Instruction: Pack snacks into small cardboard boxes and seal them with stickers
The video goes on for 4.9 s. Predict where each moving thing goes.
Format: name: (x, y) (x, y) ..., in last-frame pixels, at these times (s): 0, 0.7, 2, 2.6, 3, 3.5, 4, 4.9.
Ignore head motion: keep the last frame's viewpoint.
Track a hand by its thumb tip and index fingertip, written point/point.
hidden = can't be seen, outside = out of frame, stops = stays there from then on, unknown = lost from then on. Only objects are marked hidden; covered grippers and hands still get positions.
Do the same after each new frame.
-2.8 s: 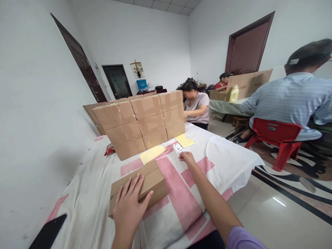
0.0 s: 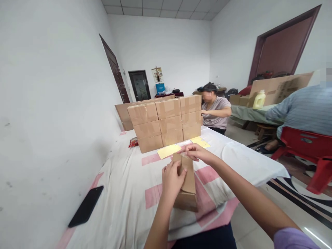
left hand: (184, 170)/(182, 163) (177, 163)/(178, 167) (183, 160)/(179, 168) (181, 164)/(179, 169) (179, 165)/(180, 168) (180, 164)/(170, 162) (178, 164)/(174, 166) (178, 163)/(174, 165)
right hand: (184, 155)/(191, 156) (180, 165)/(184, 169) (185, 155)/(178, 158) (183, 162)/(177, 159) (184, 163)/(177, 159) (183, 164)/(178, 159) (183, 165)/(179, 152) (187, 164)/(184, 151)

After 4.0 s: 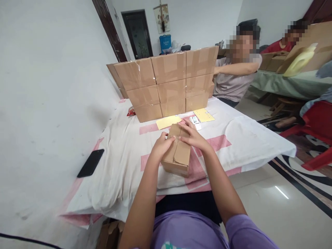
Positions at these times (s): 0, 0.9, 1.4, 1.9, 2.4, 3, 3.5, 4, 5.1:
yellow sticker sheet with blue edging: (203, 115) (203, 115) (203, 115) (203, 115) (202, 114) (204, 109) (183, 118) (175, 127) (214, 120)
small blue-bordered white label: hidden hidden hidden hidden hidden hidden (181, 103) (174, 131) hidden
left hand: (174, 137)/(170, 138) (174, 136)/(170, 137) (176, 137)/(171, 138) (175, 135)/(172, 135) (167, 128)/(168, 128) (167, 129)/(168, 128) (178, 115)/(173, 103) (170, 131)/(181, 124) (184, 142)/(186, 146)
right hand: (179, 138)/(176, 124) (184, 138)/(183, 123) (183, 139)/(183, 124) (187, 136)/(187, 124) (206, 117)/(211, 115) (203, 105)/(204, 108) (185, 105)/(183, 114) (176, 130)/(170, 138) (221, 120)/(220, 122)

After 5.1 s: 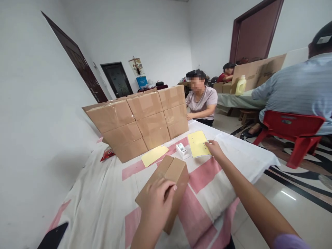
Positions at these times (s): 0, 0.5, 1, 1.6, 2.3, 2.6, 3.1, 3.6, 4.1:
small cardboard box: (167, 184) (167, 184) (167, 184) (157, 190) stops
small blue-bordered white label: hidden hidden hidden (191, 176) (182, 181) (184, 182) (183, 182) stops
left hand: (174, 186)/(178, 190) (155, 186)/(156, 190) (170, 190)/(165, 198) (160, 201)/(161, 176) stops
right hand: (205, 144)/(205, 145) (195, 153)/(193, 149) (179, 194)/(170, 198) (192, 174)/(190, 175) (184, 181)/(182, 178) (185, 186)/(183, 177) (186, 183)/(184, 182) (185, 186)/(181, 184) (186, 198)/(181, 186)

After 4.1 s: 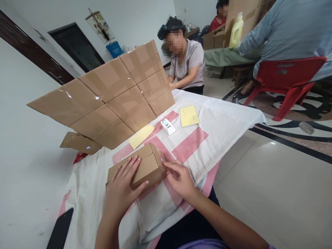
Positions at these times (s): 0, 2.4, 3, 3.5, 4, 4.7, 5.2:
small cardboard box: (81, 143) (81, 143) (73, 141) (77, 139) (43, 161) (119, 174) (122, 159)
red snack packet: (80, 157) (80, 157) (75, 153) (74, 152) (45, 189) (105, 172) (124, 160)
left hand: (145, 179)/(139, 159) (88, 177)/(89, 177) (81, 153)/(75, 150) (76, 153)/(75, 150) (47, 195)/(59, 195) (78, 178)/(84, 170) (107, 171)/(111, 161)

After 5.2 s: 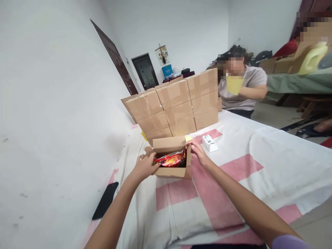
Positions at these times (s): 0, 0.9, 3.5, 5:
small cardboard box: (170, 159) (167, 165) (168, 169) (167, 168)
white tape dispenser: (210, 142) (210, 142) (198, 147) (197, 149)
left hand: (157, 164)/(159, 157) (166, 168)/(159, 175) (168, 174)/(167, 158) (169, 173)/(167, 157)
right hand: (189, 146)/(186, 147) (181, 157)/(177, 143) (202, 141)/(204, 145) (202, 143)/(202, 145)

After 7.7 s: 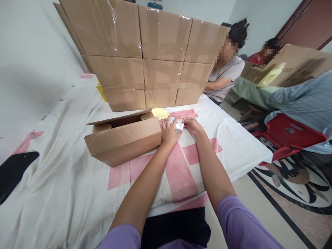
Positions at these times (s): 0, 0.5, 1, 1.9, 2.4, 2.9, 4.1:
left hand: (180, 130)/(177, 119) (180, 131)/(177, 119) (179, 131)/(177, 119) (178, 131)/(178, 120) (178, 131)/(177, 121) (178, 131)/(177, 121) (180, 133)/(184, 121)
right hand: (183, 120)/(185, 122) (185, 122)/(187, 122) (186, 121)/(190, 122) (187, 120)/(191, 122) (189, 117)/(193, 120) (182, 120)/(188, 119) (184, 124)/(187, 120)

